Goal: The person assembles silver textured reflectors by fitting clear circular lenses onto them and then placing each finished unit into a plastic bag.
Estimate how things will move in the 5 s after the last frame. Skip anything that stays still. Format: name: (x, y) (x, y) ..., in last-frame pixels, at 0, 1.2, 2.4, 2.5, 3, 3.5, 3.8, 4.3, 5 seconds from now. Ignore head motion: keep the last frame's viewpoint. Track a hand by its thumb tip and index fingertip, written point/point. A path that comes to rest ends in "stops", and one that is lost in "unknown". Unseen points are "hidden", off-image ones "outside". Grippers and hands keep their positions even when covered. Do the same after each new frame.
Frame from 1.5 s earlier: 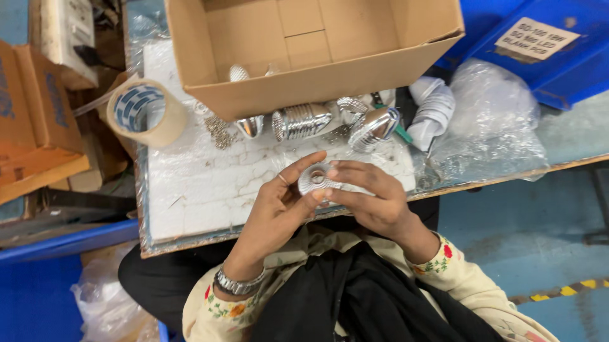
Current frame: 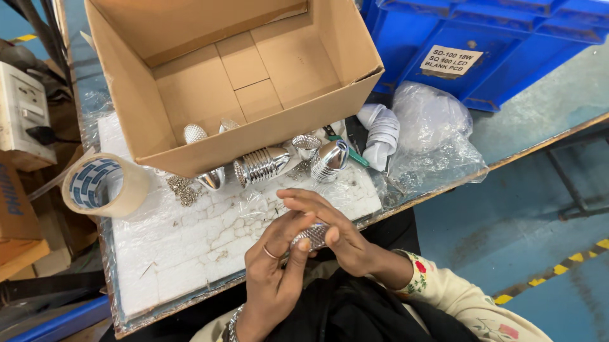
silver textured reflector: (311, 237) (301, 236) (317, 220) (322, 216) (170, 111) stops
clear circular lens: hidden hidden hidden hidden hidden (316, 193) (299, 190) (285, 192) (290, 190)
left hand: (308, 239)/(311, 215) (291, 240)/(288, 228) (304, 231)/(297, 216) (304, 225)/(299, 208) (251, 127)/(246, 112) (302, 204)/(298, 188) (292, 197)/(288, 181) (275, 190)/(284, 198) (291, 208)/(284, 175)
right hand: (334, 234)/(292, 206) (304, 244)/(283, 217) (326, 221)/(297, 201) (326, 213)/(299, 194) (362, 162)/(360, 156) (330, 191)/(329, 170) (316, 187)/(318, 179) (291, 213)/(288, 179) (291, 213)/(290, 171)

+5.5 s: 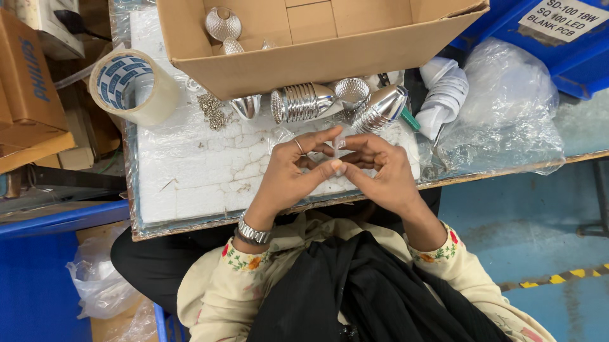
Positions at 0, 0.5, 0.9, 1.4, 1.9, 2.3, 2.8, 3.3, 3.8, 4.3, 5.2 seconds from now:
clear circular lens: (338, 146) (342, 142) (358, 145) (345, 137) (351, 146) (324, 143) (340, 143) (353, 161) (335, 161) (327, 162) (320, 181)
left hand: (338, 165)/(338, 129) (335, 150)/(326, 114) (353, 169)/(348, 135) (344, 162)/(338, 133) (347, 165)/(345, 140) (306, 141)/(315, 140) (336, 157)/(334, 154) (332, 172)/(333, 168) (316, 170)/(317, 168) (318, 166)/(317, 163) (340, 188)/(335, 167)
right hand: (341, 167)/(342, 142) (356, 154)/(373, 126) (348, 164)/(375, 125) (356, 154)/(379, 106) (353, 159)/(381, 121) (372, 151)/(395, 121) (355, 150)/(390, 124) (379, 149)/(395, 150) (360, 155)/(358, 145) (363, 159)/(380, 152) (350, 162)/(347, 152)

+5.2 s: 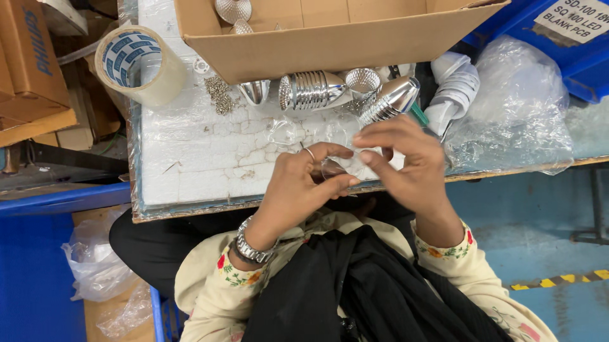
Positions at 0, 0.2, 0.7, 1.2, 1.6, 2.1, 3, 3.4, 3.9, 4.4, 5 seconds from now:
silver textured reflector: (254, 91) (254, 91) (254, 91) (254, 91) (254, 91) (254, 91) (270, 95) (300, 162) (318, 160) stops
clear circular lens: (333, 170) (345, 173) (384, 139) (401, 135) (373, 141) (356, 137) (346, 139) (352, 131) (352, 139) (351, 142) (346, 144)
thin clear protective film: hidden hidden (348, 149) (216, 90) hidden hidden hidden hidden hidden hidden hidden
left hand: (353, 178)/(348, 157) (357, 181)/(352, 162) (344, 174)/(342, 179) (243, 127)/(243, 122) (248, 146)/(252, 134) (294, 155)/(284, 135) (286, 105)/(273, 99) (312, 176)/(293, 160) (337, 184)/(319, 130) (340, 187)/(323, 130) (342, 191)/(323, 132)
right hand: (364, 153)/(363, 142) (360, 159)/(357, 147) (406, 132)/(397, 118) (426, 126)/(419, 120) (396, 136)/(391, 130) (384, 137)/(377, 132) (367, 140)/(359, 133) (378, 123)/(374, 123) (380, 130)/(376, 126) (376, 135)/(372, 130) (372, 136)/(363, 134)

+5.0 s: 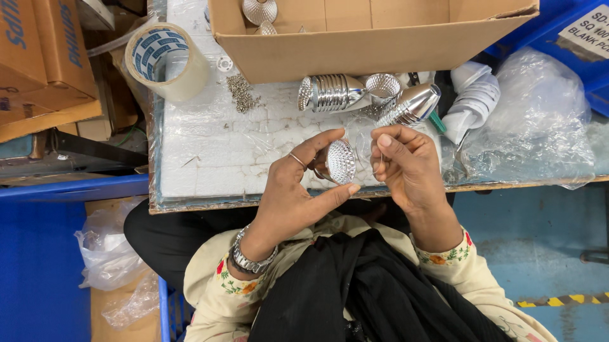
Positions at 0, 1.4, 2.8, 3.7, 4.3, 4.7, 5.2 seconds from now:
silver textured reflector: (337, 161) (350, 165) (351, 152) (373, 170) (368, 177) (378, 172) (369, 171)
clear circular lens: (360, 144) (356, 163) (351, 152) hidden hidden hidden hidden
left hand: (356, 190)/(340, 131) (356, 195)/(355, 134) (348, 164)/(350, 125) (365, 175)/(377, 147) (364, 178)/(376, 156) (367, 177)/(374, 158) (358, 166)/(366, 151)
right hand: (386, 138)/(377, 135) (381, 154)/(384, 160) (356, 169)/(361, 163) (387, 167)/(359, 142) (381, 176)/(356, 142) (383, 175)/(355, 146) (365, 178)/(359, 143)

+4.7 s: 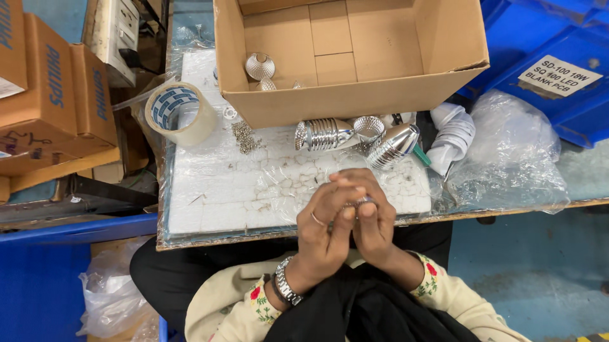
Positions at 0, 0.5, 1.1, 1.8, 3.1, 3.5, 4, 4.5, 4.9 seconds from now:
silver textured reflector: (360, 203) (354, 203) (359, 194) (357, 203) (319, 85) stops
left hand: (351, 208)/(356, 191) (344, 198)/(350, 185) (355, 194)/(358, 175) (351, 201)/(358, 188) (277, 234)/(262, 204) (305, 241)/(296, 210) (315, 230)/(308, 204) (319, 220)/(314, 199) (288, 193)/(292, 186)
right hand: (365, 206)/(341, 180) (352, 210)/(347, 178) (372, 196)/(354, 170) (370, 213)/(345, 182) (385, 51)/(389, 36) (428, 108)/(425, 101) (373, 180)/(373, 172) (351, 190)/(347, 175) (339, 195)/(334, 164)

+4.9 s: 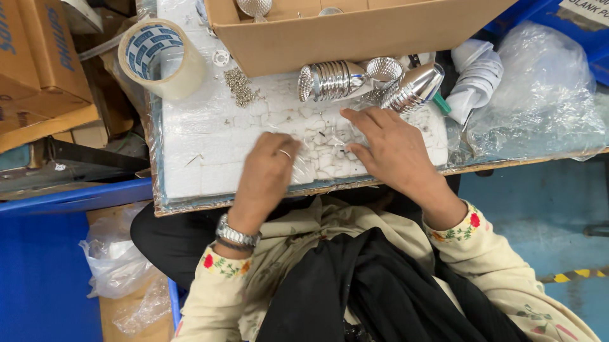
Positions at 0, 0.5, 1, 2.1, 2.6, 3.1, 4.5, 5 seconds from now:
clear circular lens: hidden (341, 120) (332, 142) (335, 141) (338, 142) (336, 139) (342, 142) (336, 144)
left hand: (292, 149)/(297, 140) (276, 136)/(285, 120) (347, 156)/(321, 111) (335, 133)/(335, 114) (334, 134)/(347, 116) (331, 133)/(348, 120) (343, 158)/(347, 125) (341, 159)/(338, 117)
right hand: (350, 148)/(344, 113) (355, 124)/(354, 110) (343, 152)/(341, 139) (345, 154)/(344, 149) (344, 157)/(343, 148) (341, 155)/(340, 142) (354, 132)/(363, 127) (349, 151)/(353, 105)

